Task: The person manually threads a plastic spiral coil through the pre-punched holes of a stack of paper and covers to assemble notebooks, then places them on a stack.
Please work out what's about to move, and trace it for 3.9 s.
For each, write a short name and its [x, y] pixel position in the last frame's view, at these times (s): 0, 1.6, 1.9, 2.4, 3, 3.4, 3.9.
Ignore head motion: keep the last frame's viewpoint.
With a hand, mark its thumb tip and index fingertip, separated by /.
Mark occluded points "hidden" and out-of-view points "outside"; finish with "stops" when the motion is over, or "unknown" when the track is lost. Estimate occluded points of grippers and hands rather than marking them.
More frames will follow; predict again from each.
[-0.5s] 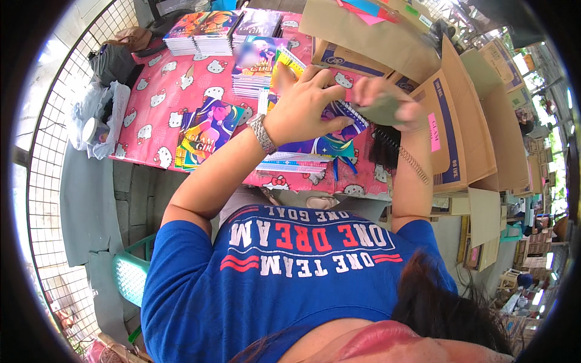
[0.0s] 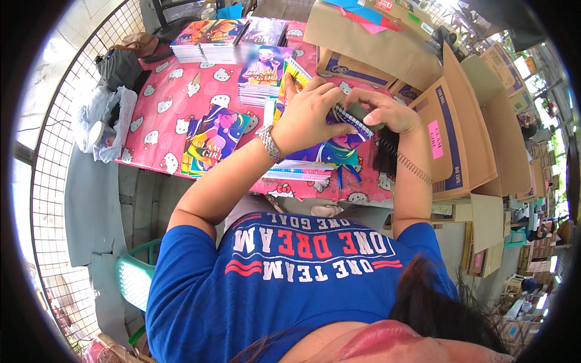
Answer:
colorful Glam Girl notebook: [327, 111] [337, 117] [334, 116] [337, 117] [336, 93] [338, 97] [334, 94]
gray-green rubber pad: [365, 115] [338, 85] [342, 75] [336, 78] hidden hidden hidden
blue-handled pliers: [346, 173] [346, 173] [346, 173] [346, 173] [346, 173] [365, 154] [312, 122]
black spiral coil: [390, 150] [367, 122] [353, 107] [352, 110] [337, 70] [344, 77] [335, 80]
left hand: [350, 132]/[339, 108] [329, 107]/[315, 83] [310, 97]/[302, 85] [314, 96]/[304, 81] [306, 79]/[299, 83] [309, 87]/[306, 80] [301, 100]/[303, 89]
right hand: [382, 117]/[359, 109] [338, 83]/[321, 86] [345, 78]/[316, 78] [351, 73]/[319, 73] [348, 130]/[354, 116] [351, 163]/[364, 147] [318, 136]/[319, 108]

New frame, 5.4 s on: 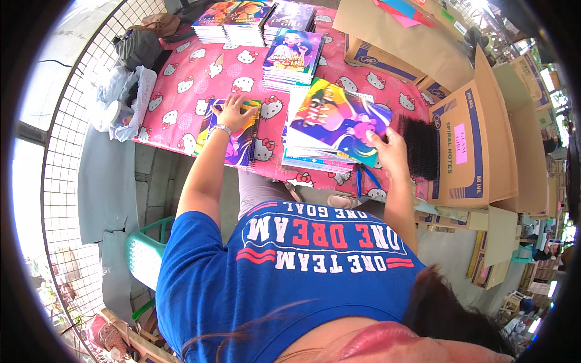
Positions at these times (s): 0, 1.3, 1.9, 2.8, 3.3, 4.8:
colorful Glam Girl notebook: [340, 120] [345, 116] [354, 103] [359, 96] [350, 96] [338, 96]
left hand: [256, 109]/[245, 95] [303, 120]/[287, 98] [314, 92]/[309, 70] [382, 103]/[383, 94] [379, 111]/[378, 101] [385, 113]/[385, 98]
right hand: [368, 133]/[372, 129] [368, 128]/[377, 108] [372, 112]/[377, 99] [394, 131]/[400, 133] [411, 112]/[406, 96] [399, 116]/[398, 102]

